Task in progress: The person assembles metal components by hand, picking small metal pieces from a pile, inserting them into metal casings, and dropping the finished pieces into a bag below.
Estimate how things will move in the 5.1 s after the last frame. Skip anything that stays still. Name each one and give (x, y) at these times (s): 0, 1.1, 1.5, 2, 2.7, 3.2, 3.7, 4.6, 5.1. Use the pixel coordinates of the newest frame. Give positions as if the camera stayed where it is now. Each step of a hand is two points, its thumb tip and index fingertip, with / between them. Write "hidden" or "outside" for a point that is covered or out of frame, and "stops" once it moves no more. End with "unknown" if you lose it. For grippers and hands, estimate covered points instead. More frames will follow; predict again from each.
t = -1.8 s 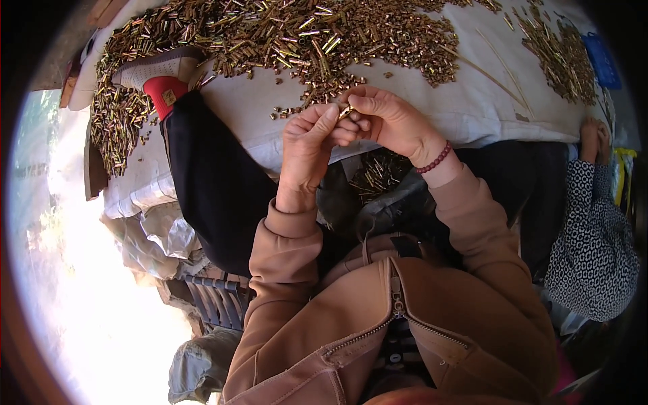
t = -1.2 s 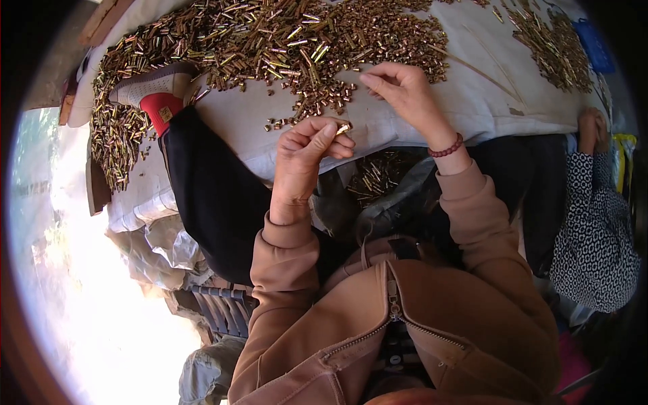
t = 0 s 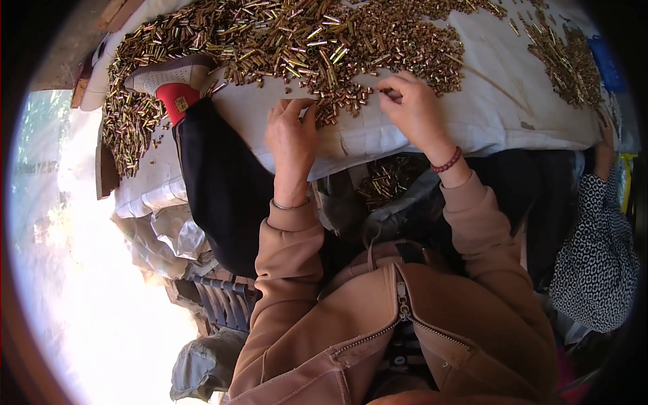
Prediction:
brass-colored metal casing: (307, 109) (334, 114) (347, 114) (351, 118) (355, 118) (355, 122) (374, 167) hidden hidden
small metal insert: (384, 91) (344, 112) (353, 111) (358, 113) hidden hidden hidden hidden hidden
small metal insert: hidden hidden hidden hidden hidden hidden hidden (361, 98) (349, 102)
left hand: (315, 108)/(312, 103) (324, 112)/(327, 105) (337, 118)/(341, 111) (349, 125)/(349, 110) (349, 126)/(352, 112) (350, 129)/(353, 115) (363, 148)/(367, 136) (338, 116)/(335, 108) (323, 107)/(325, 99)
right hand: (385, 95)/(382, 90) (355, 112)/(349, 113) (362, 103)/(358, 107) (366, 102)/(365, 107) (366, 104)/(355, 106) (366, 108)/(355, 110) (375, 93)/(376, 87) (368, 99)/(362, 90) (363, 102)/(354, 97)

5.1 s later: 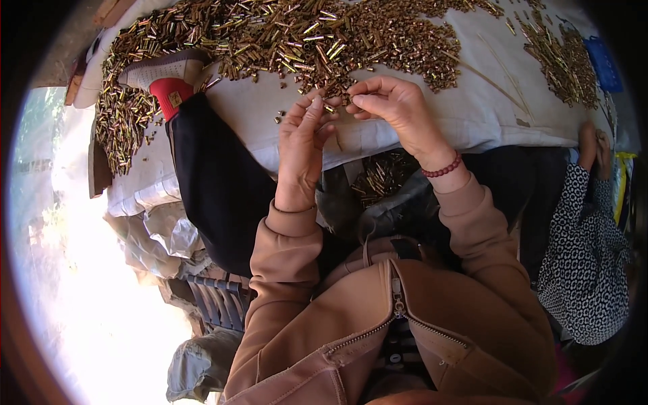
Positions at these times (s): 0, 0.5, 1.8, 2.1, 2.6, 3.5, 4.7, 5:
brass-colored metal casing: hidden hidden hidden hidden (320, 99) (345, 108) (361, 149) hidden
left hand: (320, 101)/(323, 93) (323, 103)/(331, 102) (351, 125)/(354, 123) (330, 88)/(326, 83) (320, 99)/(319, 89) (334, 110)/(342, 103) (350, 123)/(356, 117) (320, 75)/(314, 67)
right hand: (362, 97)/(353, 92) (358, 100)/(351, 99) (372, 91)/(371, 85) (362, 105)/(359, 96) (358, 97)/(354, 95) (359, 96)/(352, 98) (374, 89)/(366, 82) (373, 97)/(370, 90)

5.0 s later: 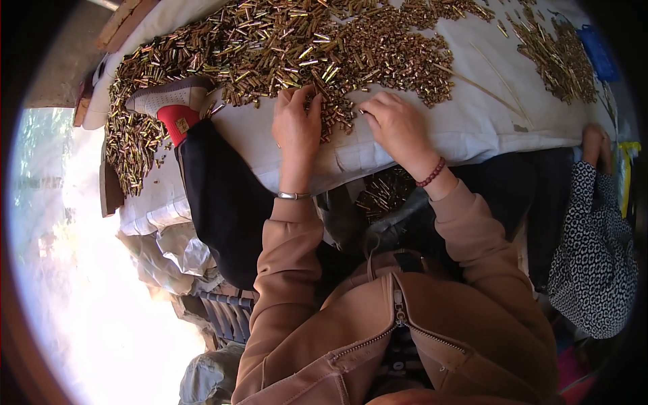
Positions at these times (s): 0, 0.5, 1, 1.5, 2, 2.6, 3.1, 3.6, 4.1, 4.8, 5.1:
brass-colored metal casing: hidden (317, 107) (346, 126) (338, 127) (346, 129) (347, 132) (347, 129) (347, 132) (353, 137) stops
small metal insert: (361, 111) (373, 118) (349, 122) (345, 125) hidden hidden hidden hidden hidden hidden hidden
left hand: (318, 97)/(312, 89) (319, 110)/(318, 102) (342, 124)/(340, 115) (321, 125)/(327, 119) (334, 134)/(342, 124) (337, 137)/(345, 126) (340, 135)/(343, 124) (341, 138)/(345, 127) (344, 142)/(348, 131) stops
right hand: (371, 115)/(367, 109) (382, 119)/(381, 115) (358, 122)/(349, 119) (352, 121)/(349, 123) (357, 118)/(354, 120) (359, 119)/(351, 119) (357, 119)/(353, 120) (361, 119)/(350, 119) (366, 125)/(354, 125) (366, 128)/(356, 122) (363, 127)/(350, 123)

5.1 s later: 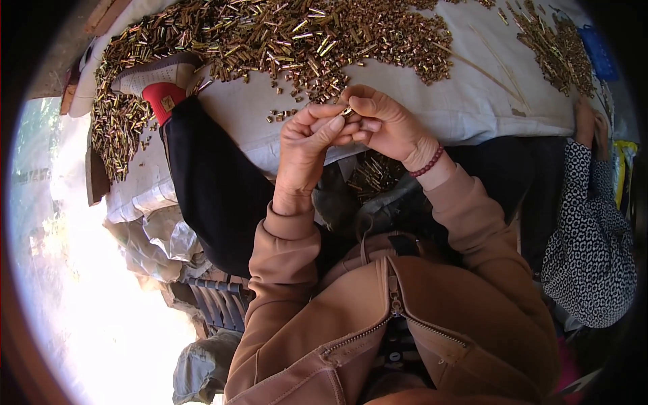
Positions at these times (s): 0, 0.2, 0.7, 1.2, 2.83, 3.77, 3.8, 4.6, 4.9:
brass-colored metal casing: hidden hidden hidden hidden (326, 90) (342, 105) (342, 105) (344, 112) hidden
small metal insert: hidden hidden hidden hidden (348, 86) (348, 101) (348, 101) hidden hidden
left hand: (335, 119)/(342, 108) (335, 118)/(340, 106) (335, 116)/(340, 104) (334, 117)/(341, 104) (319, 95)/(320, 88) (329, 105)/(342, 102) (329, 105)/(342, 102) (325, 111)/(338, 108) (326, 107)/(330, 100)
right hand: (359, 100)/(345, 96) (355, 98)/(340, 97) (354, 95)/(338, 96) (356, 94)/(337, 95) (361, 85)/(351, 83) (354, 89)/(356, 95) (354, 89)/(356, 95) (365, 78)/(359, 83) (353, 104)/(351, 92)

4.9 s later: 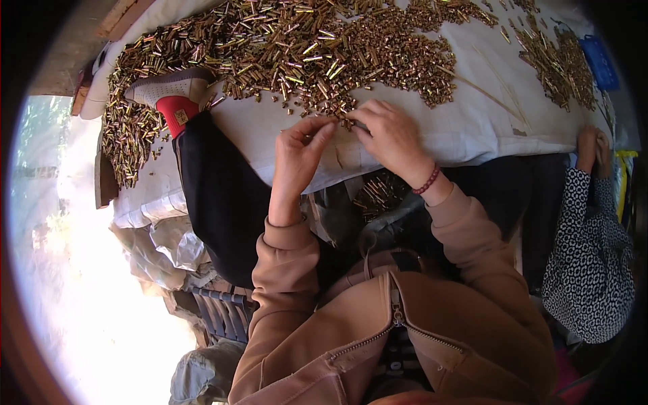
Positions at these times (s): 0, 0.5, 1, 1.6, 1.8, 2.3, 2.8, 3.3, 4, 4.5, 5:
brass-colored metal casing: hidden hidden (307, 107) (331, 123) (336, 122) (345, 122) (351, 127) stops
small metal insert: hidden hidden (367, 115) (351, 117) (347, 119) (353, 116) (355, 123) hidden hidden hidden hidden
left hand: (334, 130)/(339, 123) (322, 95)/(323, 83) (313, 105)/(309, 100) (321, 118)/(323, 108) (318, 121)/(324, 115) (339, 125)/(342, 116) (341, 129)/(350, 121) (341, 129)/(351, 125) stops
right hand: (360, 126)/(358, 115) (362, 123)/(359, 116) (376, 120)/(373, 113) (361, 114)/(356, 114) (358, 118)/(352, 118) (365, 110)/(360, 113) (364, 113)/(360, 118) (362, 112)/(362, 119) (362, 116)/(356, 118) stops

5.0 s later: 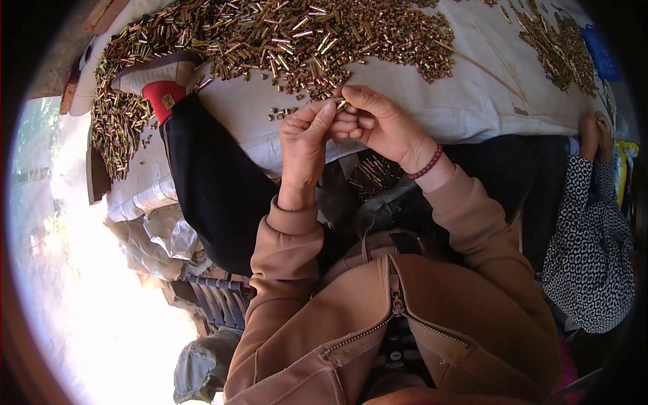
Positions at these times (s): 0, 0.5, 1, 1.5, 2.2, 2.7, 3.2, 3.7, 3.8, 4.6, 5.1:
brass-colored metal casing: (341, 104) (345, 103) (342, 101) (340, 99) (331, 103) (334, 107) (344, 113) (330, 104) (327, 103) (346, 126) hidden
left hand: (328, 104)/(344, 103) (334, 105)/(345, 101) (333, 104)/(345, 100) (330, 102)/(343, 97) (318, 101)/(337, 103) (322, 104)/(337, 108) (327, 106)/(345, 115) (323, 105)/(339, 105) (318, 104)/(335, 102) (341, 124)/(347, 119) (278, 70)/(270, 70)
right hand: (352, 87)/(343, 95) (349, 89)/(342, 94) (347, 86)/(344, 95) (349, 83)/(339, 92) (343, 100)/(331, 98) (347, 92)/(338, 99) (350, 94)/(337, 102) (370, 72)/(355, 78) (374, 68)/(364, 71) (360, 96)/(358, 91) (364, 90)/(364, 86)

